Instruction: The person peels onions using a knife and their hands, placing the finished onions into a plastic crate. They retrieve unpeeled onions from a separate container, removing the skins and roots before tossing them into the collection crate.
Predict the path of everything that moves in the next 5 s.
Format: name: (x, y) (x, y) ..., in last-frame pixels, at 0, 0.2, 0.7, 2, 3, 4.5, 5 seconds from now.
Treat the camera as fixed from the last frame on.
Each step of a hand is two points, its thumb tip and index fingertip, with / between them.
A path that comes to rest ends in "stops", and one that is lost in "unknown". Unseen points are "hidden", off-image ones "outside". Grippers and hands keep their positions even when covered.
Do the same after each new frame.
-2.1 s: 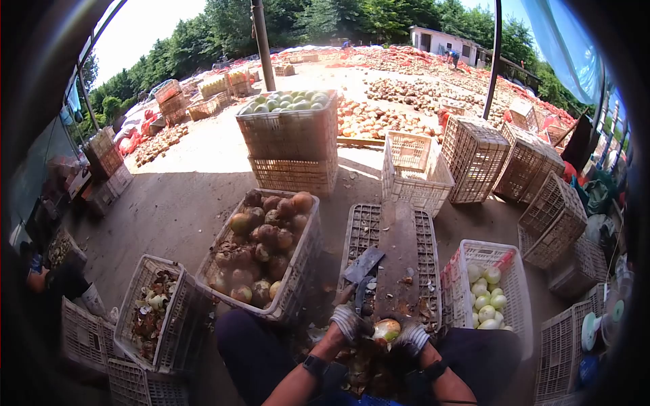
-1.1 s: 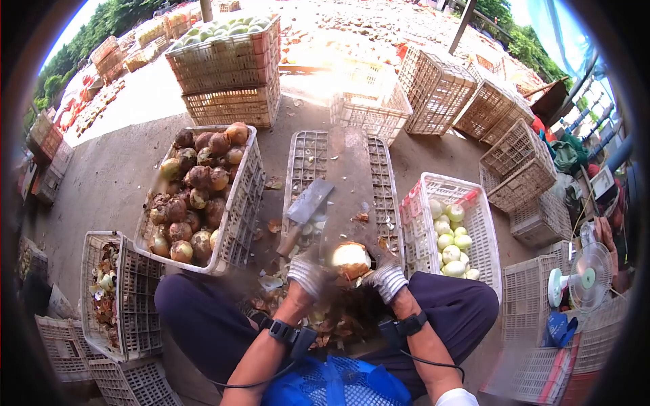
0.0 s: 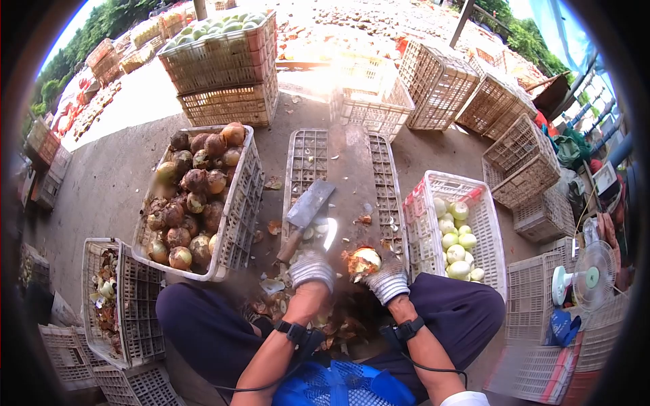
onion: (364, 263) (364, 263) (362, 262) (361, 265) (370, 262) (428, 238) (418, 240)
cleaver with wooden handle: (307, 210) (307, 210) (311, 207) (354, 254) (346, 254) (362, 285) (344, 297)
left hand: (327, 263)/(317, 254) (321, 263)/(311, 251) (307, 231)/(297, 227) (341, 296)/(339, 284) (343, 297)/(337, 294) (333, 318)/(338, 305) (326, 298)/(322, 285)
right hand: (356, 273)/(377, 253) (361, 273)/(374, 255) (357, 273)/(373, 254) (357, 275)/(370, 255) (378, 271)/(388, 248) (433, 250)/(427, 241) (440, 247)/(432, 240)

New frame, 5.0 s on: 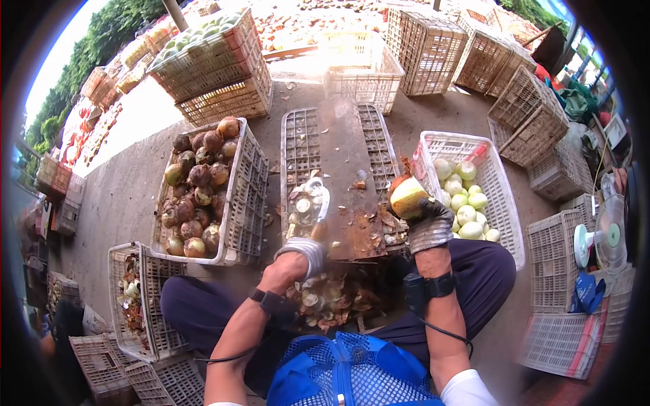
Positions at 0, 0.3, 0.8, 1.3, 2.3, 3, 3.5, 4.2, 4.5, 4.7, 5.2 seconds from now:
onion: (408, 198) (411, 197) (372, 216) (361, 221) (345, 234) (375, 209) (359, 217) (365, 221) (368, 216) stops
cleaver with wooden handle: (340, 264) (341, 227) (305, 172) (300, 180) stops
small curved knife: (322, 215) (322, 215) (322, 215) (322, 215) (322, 215) (322, 215) (322, 215) (321, 214) (312, 216) (323, 227) (340, 243)
left hand: (321, 265)/(318, 254) (300, 239)/(303, 231) (293, 195)/(288, 188) (347, 221)/(336, 205) (320, 221)/(315, 214) (321, 256)/(320, 252) (333, 286)/(338, 278) (320, 232)/(308, 233) (314, 234)/(310, 231) (324, 244)/(324, 244) (337, 272)/(333, 260)
right hand: (432, 202)/(423, 196) (428, 207)/(420, 200) (370, 236)/(374, 195) (352, 244)/(366, 201) (363, 237)/(347, 218) (399, 212)/(377, 202) (382, 222)/(368, 215) (370, 227)/(367, 213) (379, 218)/(373, 207) stops

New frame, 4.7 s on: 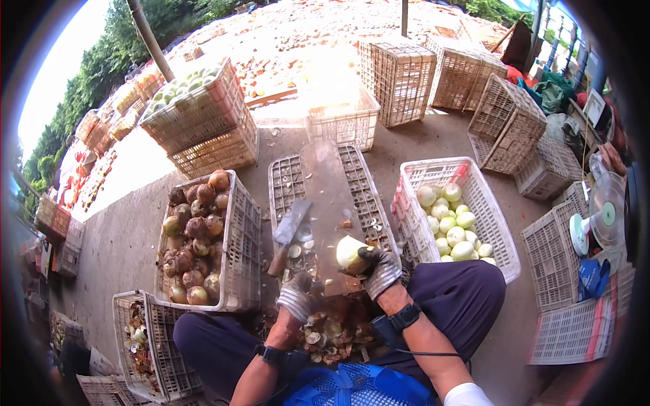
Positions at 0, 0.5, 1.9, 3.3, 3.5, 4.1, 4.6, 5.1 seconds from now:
onion: (353, 254) (354, 252) (360, 249) (368, 239) (366, 241) (366, 241) (363, 244) (357, 249)
small curved knife: (313, 270) (331, 284) (344, 270) (340, 253) (338, 255) (344, 258) (334, 256) (327, 261)
left hand: (316, 285)/(316, 286) (331, 309)/(325, 299) (338, 292)/(330, 287) (355, 291)/(347, 287) (345, 289)/(339, 285) (336, 285)/(333, 282) (346, 294)/(341, 291) (336, 295)/(332, 292)
right hand: (361, 256)/(356, 246) (363, 253)/(358, 247) (368, 249)/(363, 244) (369, 245)/(369, 237) (366, 248)/(367, 239) (355, 250)/(371, 230) (353, 262)/(365, 233) (352, 263)/(363, 234)

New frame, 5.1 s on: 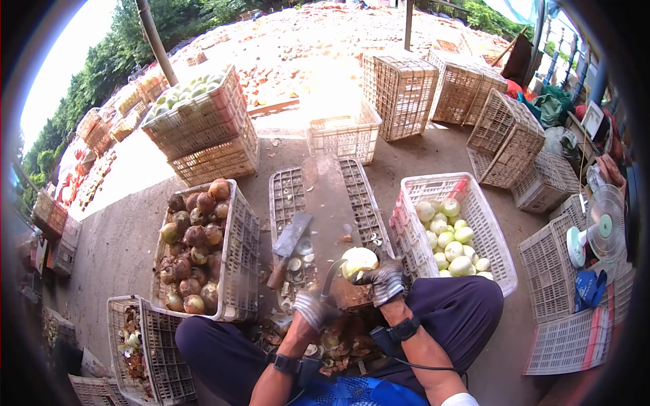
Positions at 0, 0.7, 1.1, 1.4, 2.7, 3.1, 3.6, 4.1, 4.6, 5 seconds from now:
onion: (359, 264) (344, 276) (333, 275) (342, 276) (347, 280) (348, 278) (353, 267) (353, 270) (337, 289) (314, 304)
small curved knife: (330, 277) (308, 262) (291, 265) (320, 269) (334, 286) (315, 281) (301, 308) (297, 328) (286, 290) (280, 290)
left hand: (336, 308)/(332, 305) (325, 295)/(325, 287) (321, 290)/(314, 279) (337, 296)/(326, 282) (319, 301)/(313, 299) (320, 303)/(313, 302) (323, 325)/(322, 328) (316, 338)/(318, 343) (316, 318)/(313, 304) (314, 313)/(303, 292)
right hand: (353, 278)/(365, 249) (352, 279)/(347, 267) (344, 289)/(341, 267) (338, 290)/(340, 264) (346, 300)/(346, 263) (341, 301)/(349, 254) (363, 277)/(356, 250) (363, 280)/(354, 257) (345, 302)/(337, 283) (320, 321)/(314, 302)

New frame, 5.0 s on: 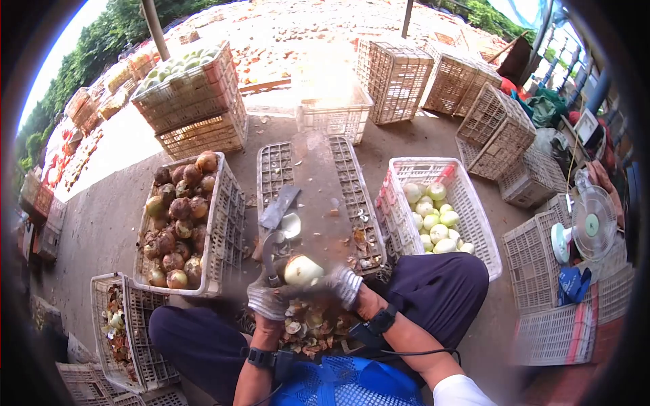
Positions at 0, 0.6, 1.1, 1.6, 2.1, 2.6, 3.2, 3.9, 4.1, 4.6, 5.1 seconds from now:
onion: (303, 272) (312, 261) (319, 262) (322, 259) (320, 262) (320, 265) (323, 272) (324, 269) stops
small curved knife: (267, 258) (294, 278) (301, 287) (308, 280) (315, 285) (314, 282) (312, 282) (312, 283) (307, 283) stops
left hand: (302, 283)/(291, 261) (303, 291)/(294, 275) (297, 293)/(287, 283) (298, 295)/(295, 284) (303, 294)/(299, 290) (304, 295)/(302, 284) (306, 299)/(303, 290) (305, 301)/(301, 289) (303, 300)/(299, 288) (305, 300)/(301, 289) (301, 302)/(296, 292)
right hand: (309, 290)/(302, 270) (322, 257)/(312, 249) (334, 264)/(321, 246) (333, 262)/(323, 242) (325, 271)/(317, 243) (325, 270)/(317, 247) (322, 279)/(315, 255) (323, 279)/(319, 246) (322, 279)/(321, 241) (328, 275)/(319, 244) (329, 275)/(322, 242)

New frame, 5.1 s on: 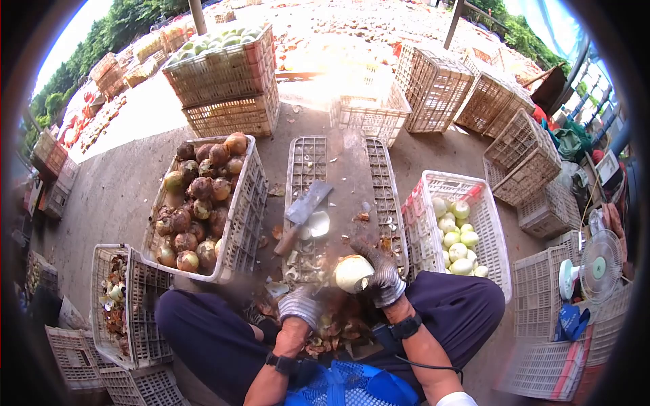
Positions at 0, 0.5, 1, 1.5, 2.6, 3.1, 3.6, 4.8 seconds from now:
onion: (353, 273) (351, 273) (347, 280) (330, 280) (360, 262) (356, 266) (354, 268) (353, 270)
small curved knife: (330, 284) (322, 280) (298, 268) (290, 257) (345, 281) (339, 281) (334, 281) (325, 271)
left hand: (321, 304)/(317, 293) (318, 299)/(313, 288) (332, 296)/(325, 278) (331, 293)/(325, 275) (327, 297)/(326, 286) unknown
right hand: (363, 285)/(355, 248) (359, 282)/(348, 253) (356, 291)/(342, 263) (335, 285)/(330, 281) (373, 258)/(360, 249) (367, 259)/(356, 254) (365, 263)/(353, 254) (365, 268)/(351, 258)

